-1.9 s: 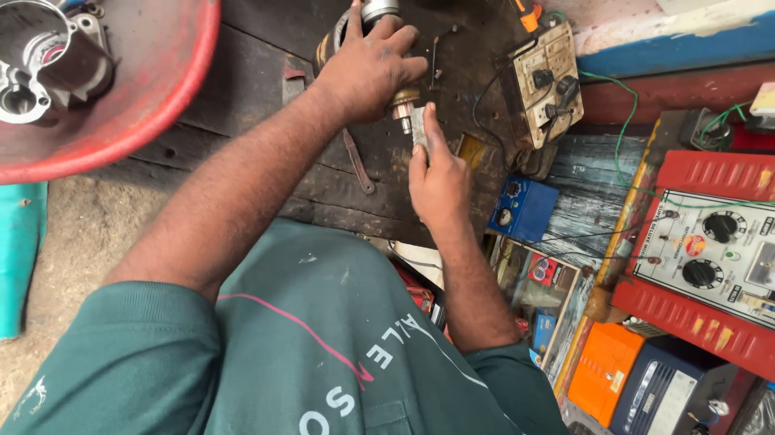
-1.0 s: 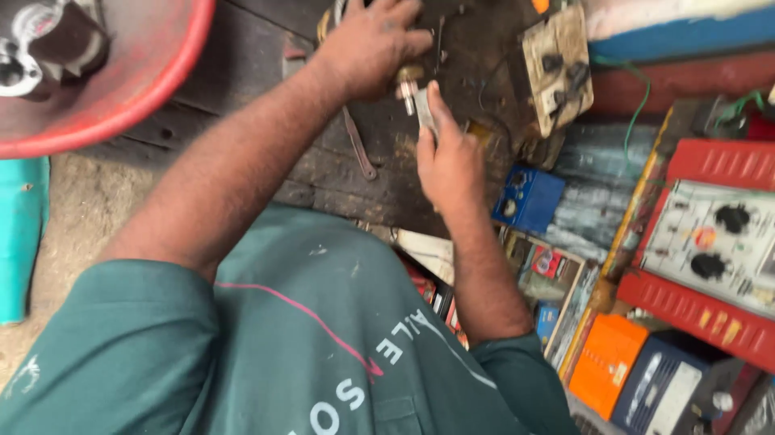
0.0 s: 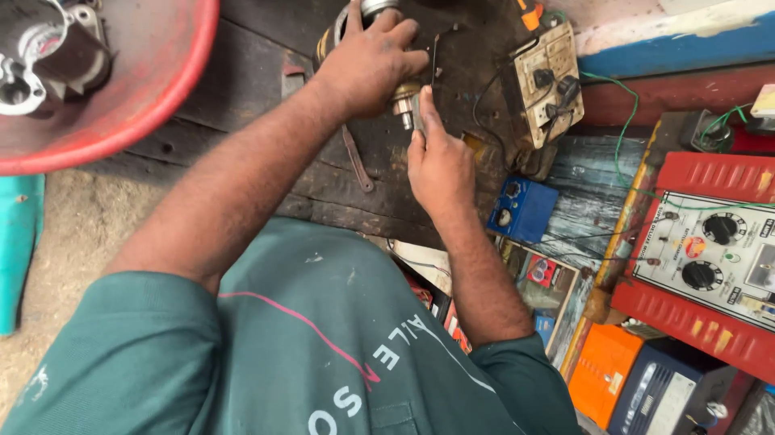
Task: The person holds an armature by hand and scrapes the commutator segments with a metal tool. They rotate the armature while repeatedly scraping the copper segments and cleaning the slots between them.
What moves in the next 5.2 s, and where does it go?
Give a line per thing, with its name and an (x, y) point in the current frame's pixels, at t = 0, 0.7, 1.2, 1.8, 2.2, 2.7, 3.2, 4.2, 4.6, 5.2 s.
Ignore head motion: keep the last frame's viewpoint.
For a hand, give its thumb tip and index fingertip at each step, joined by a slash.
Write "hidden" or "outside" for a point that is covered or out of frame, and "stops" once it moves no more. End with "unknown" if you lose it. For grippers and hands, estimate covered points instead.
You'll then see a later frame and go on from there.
flat grey metal blade: (419, 117) (421, 114) (422, 117) (425, 121) (428, 124) (425, 125) (434, 187) (392, 170) stops
reddish-brown hacksaw blade scraper: (355, 157) (355, 157) (355, 157) (355, 157) (355, 157) (355, 157) (355, 157) (355, 157) (358, 157) (397, 168)
left hand: (390, 96)/(411, 67) (392, 89)/(413, 66) (397, 82)/(416, 62) (394, 89)/(411, 72) (386, 91)/(415, 66) (386, 98)/(415, 66) (402, 84)/(419, 62) (409, 96)/(438, 44) (391, 93)/(408, 55) (380, 98)/(410, 57)
right hand: (411, 136)/(425, 84) (417, 140)/(427, 86) (419, 142)/(432, 91) (421, 134)/(432, 80) (426, 141)/(438, 90) (424, 140)/(428, 87) (430, 214)/(420, 184) (408, 180)/(415, 168) (354, 185)/(365, 149) (401, 187)/(398, 171)

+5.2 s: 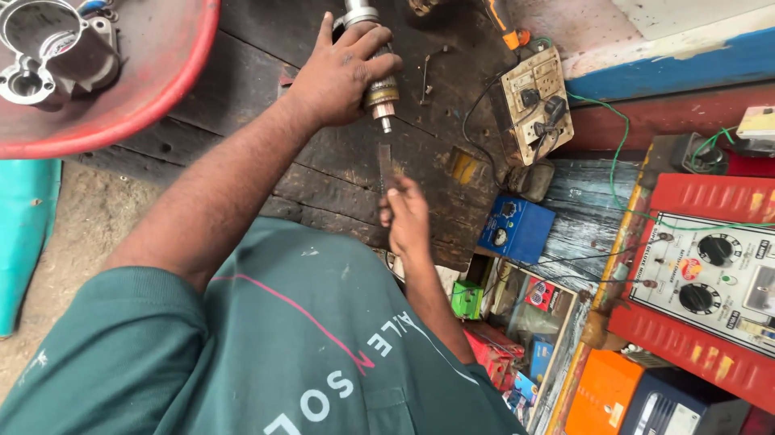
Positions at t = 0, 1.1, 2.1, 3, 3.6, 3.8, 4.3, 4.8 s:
reddish-brown hacksaw blade scraper: (386, 173) (400, 151) (404, 147) (406, 147) (414, 141) (416, 142) (415, 139) (420, 137)
left hand: (369, 103)/(397, 63) (374, 107)/(393, 64) (376, 103)/(390, 66) (381, 97)/(394, 64) stops
right hand: (391, 193)/(388, 177) (406, 172)/(408, 142) (411, 168)/(413, 138) (410, 169)/(414, 136) (411, 170)/(419, 136) (412, 170)/(419, 134) (414, 170)/(420, 132) (417, 168)/(425, 131)

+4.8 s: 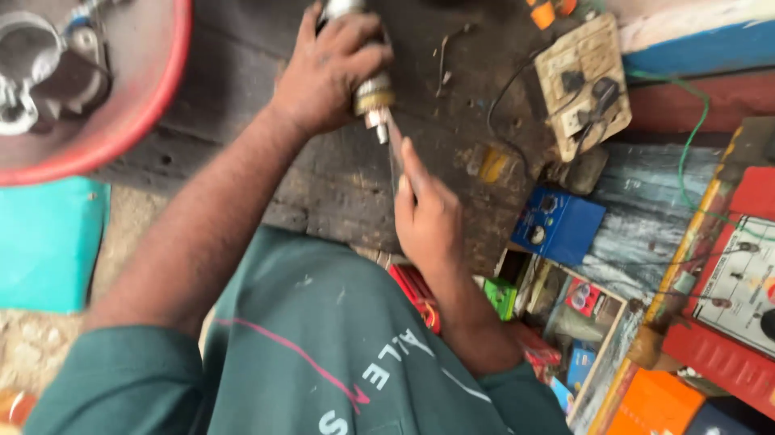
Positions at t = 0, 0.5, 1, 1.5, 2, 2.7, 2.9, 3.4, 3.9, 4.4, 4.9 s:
starter motor armature with copper commutator: (364, 69) (362, 72) (364, 75) (367, 66) (364, 68) (358, 70) (363, 77) (380, 81) (368, 85) (366, 87) (367, 93)
reddish-brown hacksaw blade scraper: (401, 151) (401, 155) (403, 157) (425, 177) (408, 156) (430, 213) (437, 200) (429, 191) (400, 175) (395, 178) (394, 182)
left hand: (369, 97)/(382, 56) (370, 99)/(383, 58) (374, 102)/(386, 60) (367, 93)/(377, 65) (375, 96)/(382, 59) (376, 99)/(381, 60) (380, 114)/(390, 63) (386, 116)/(398, 80) (372, 135)/(384, 86) (372, 128)/(377, 81) (383, 132)/(374, 91)
right hand: (404, 182)/(409, 141) (403, 186)/(407, 144) (406, 187)/(411, 145) (428, 206)/(425, 179) (416, 183)/(418, 145) (434, 219)/(418, 193) (443, 216)/(448, 188) (433, 211)/(436, 181) (402, 201)/(408, 164) (396, 196)/(401, 155) (400, 204)/(398, 162)

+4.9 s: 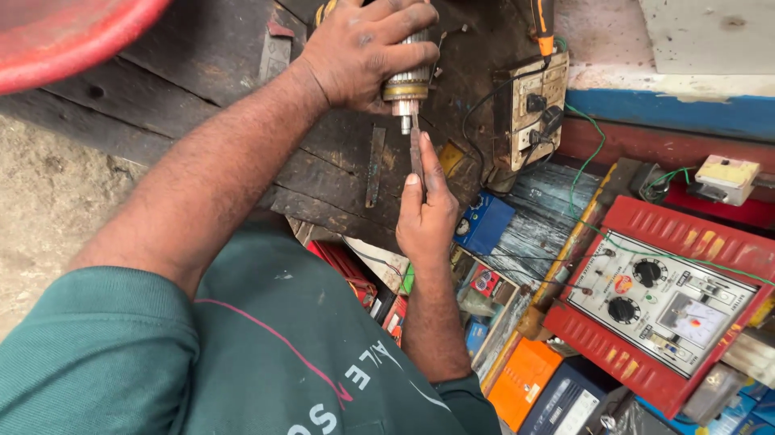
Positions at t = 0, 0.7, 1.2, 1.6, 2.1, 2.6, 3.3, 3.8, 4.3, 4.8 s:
starter motor armature with copper commutator: (407, 54) (402, 53) (410, 48) (408, 48) (413, 44) (414, 48) (415, 51) (421, 51) (423, 54) (423, 43)
reddish-brown hacksaw blade scraper: (417, 155) (415, 149) (426, 146) (423, 147) (427, 136) (423, 141) (423, 146) (427, 147) (429, 146) (440, 147)
left hand: (405, 100)/(422, 54) (407, 104)/(428, 55) (406, 93)/(425, 44) (408, 95)/(425, 44) (408, 93)/(428, 47) (402, 94)/(425, 50) (405, 94)/(431, 47) (419, 90)/(438, 44) (416, 97)/(443, 46) (423, 92)/(443, 45)
right hand: (415, 178)/(428, 136) (421, 174)/(429, 128) (422, 169)/(435, 127) (421, 171)/(433, 127) (423, 161)/(433, 110) (420, 165)/(436, 118) (420, 167)/(437, 120) (423, 165)/(440, 122) (425, 165)/(440, 121) (436, 171)/(454, 132)

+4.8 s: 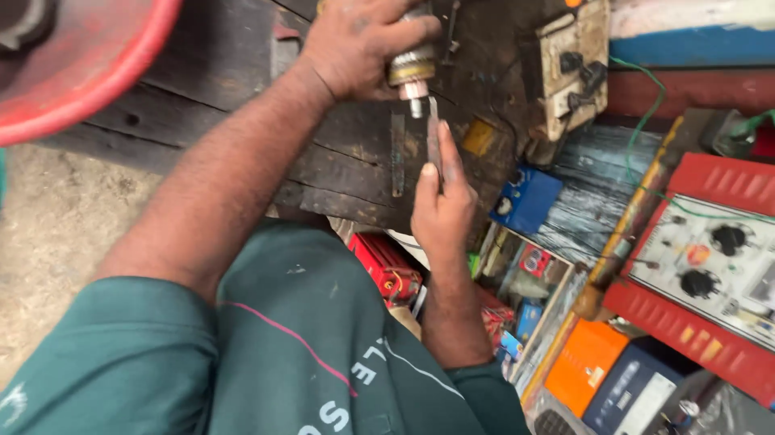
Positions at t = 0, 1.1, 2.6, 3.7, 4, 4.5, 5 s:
starter motor armature with copper commutator: (408, 39) (406, 49) (410, 47) (410, 49) (412, 50) (407, 56) (393, 61)
reddish-brown hacksaw blade scraper: (435, 145) (423, 143) (429, 138) (413, 145) (412, 169) (382, 161) (426, 164)
left hand: (416, 89)/(428, 38) (409, 92)/(424, 42) (407, 96)/(431, 45) (406, 96)/(424, 44) (410, 98)/(429, 42) (404, 101)/(429, 50) (392, 106)/(409, 62)
right hand: (435, 169)/(447, 127) (422, 162)/(429, 117) (427, 165)/(436, 117) (421, 169)/(430, 124) (411, 186)/(415, 174) (381, 175)/(383, 163) (426, 187)/(433, 151)

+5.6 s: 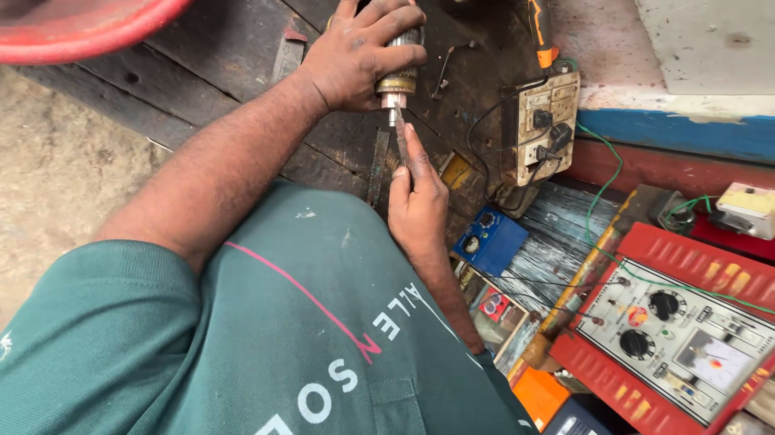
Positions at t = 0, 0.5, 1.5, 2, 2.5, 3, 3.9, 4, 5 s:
reddish-brown hacksaw blade scraper: (403, 145) (402, 146) (403, 144) (399, 161) (405, 143) (404, 138) (402, 129) stops
right hand: (403, 170)/(411, 124) (398, 172)/(411, 125) (397, 169)/(413, 122) (400, 182)/(414, 144) (403, 168)/(414, 121) (405, 164)/(409, 116) (401, 158)/(408, 108) (401, 157)/(410, 106) (391, 152)/(404, 101)

